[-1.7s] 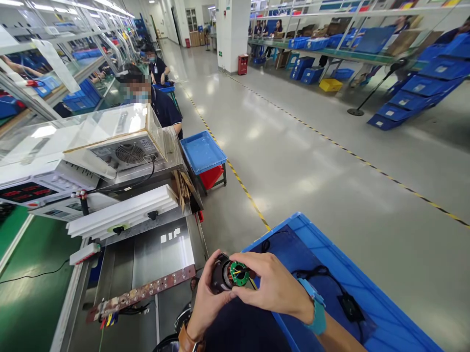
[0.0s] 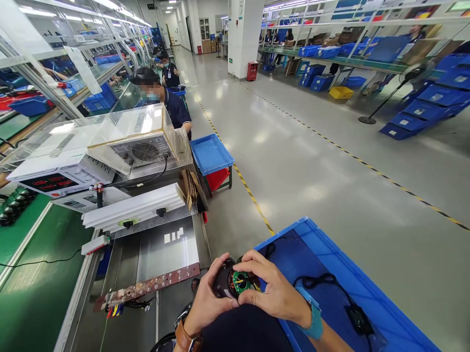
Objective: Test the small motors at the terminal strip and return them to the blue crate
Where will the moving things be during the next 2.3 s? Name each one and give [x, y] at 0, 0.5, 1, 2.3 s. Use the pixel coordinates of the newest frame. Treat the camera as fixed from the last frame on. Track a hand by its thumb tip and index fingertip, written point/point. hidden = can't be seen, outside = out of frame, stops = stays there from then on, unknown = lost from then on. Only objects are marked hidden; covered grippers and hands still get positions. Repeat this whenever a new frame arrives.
black motor housing: [228, 281] [221, 287] [220, 286] [183, 283]
motor stator with green circuit board: [241, 283] [234, 291] [230, 287] [190, 271]
left hand: [238, 303]/[227, 256] [233, 310]/[225, 258] [229, 310]/[224, 261] [177, 299]/[178, 276]
right hand: [238, 303]/[232, 272] [231, 313]/[224, 277] [231, 312]/[222, 278] [182, 279]/[190, 269]

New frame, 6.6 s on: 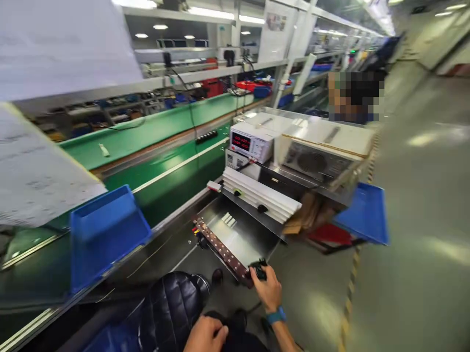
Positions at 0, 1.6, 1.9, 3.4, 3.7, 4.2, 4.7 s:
black motor housing: [258, 271] outside outside stops
left hand: [226, 327]/[221, 345] outside outside outside outside outside outside
right hand: [254, 269]/[259, 269] outside outside outside outside outside unknown

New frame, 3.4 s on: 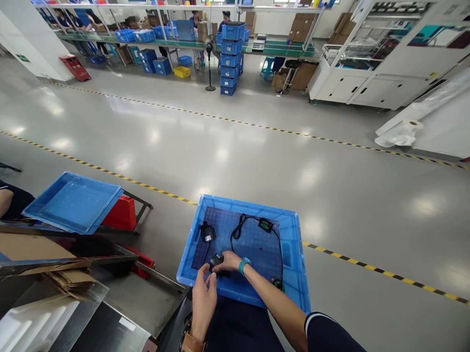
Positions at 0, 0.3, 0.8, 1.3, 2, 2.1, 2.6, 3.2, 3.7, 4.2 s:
black motor housing: [216, 261] [216, 263] [194, 281] [182, 296] [178, 314] [173, 317] [163, 349] outside outside hidden
motor stator with green circuit board: [278, 285] [278, 285] [276, 288] [244, 270] outside outside outside outside outside hidden
left hand: [214, 270]/[208, 265] [213, 263]/[213, 256] [179, 273]/[191, 266] [154, 292]/[183, 278] [139, 325]/[168, 300] [134, 331]/[163, 305] outside/[156, 324] outside/[152, 336] outside/[125, 329] outside/[190, 324]
right hand: [213, 271]/[221, 264] [215, 265]/[217, 260] [277, 293]/[275, 284] [245, 256]/[245, 264] outside/[134, 337] outside/[134, 340] outside outside outside unknown

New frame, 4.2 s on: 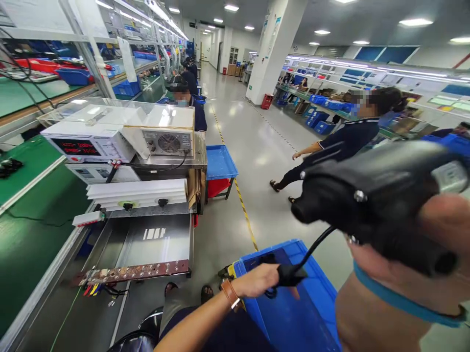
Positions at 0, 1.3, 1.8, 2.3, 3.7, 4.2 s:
black motor housing: hidden [179, 263] [175, 263] [175, 254] [166, 280] [178, 290]
motor stator with green circuit board: hidden [175, 258] [170, 259] [172, 251] [169, 276] [181, 287]
left hand: [278, 273]/[295, 293] [167, 315]/[169, 347] [170, 313]/[165, 351] [171, 310]/[172, 342] [149, 281]/[170, 283] [166, 271]/[180, 271]

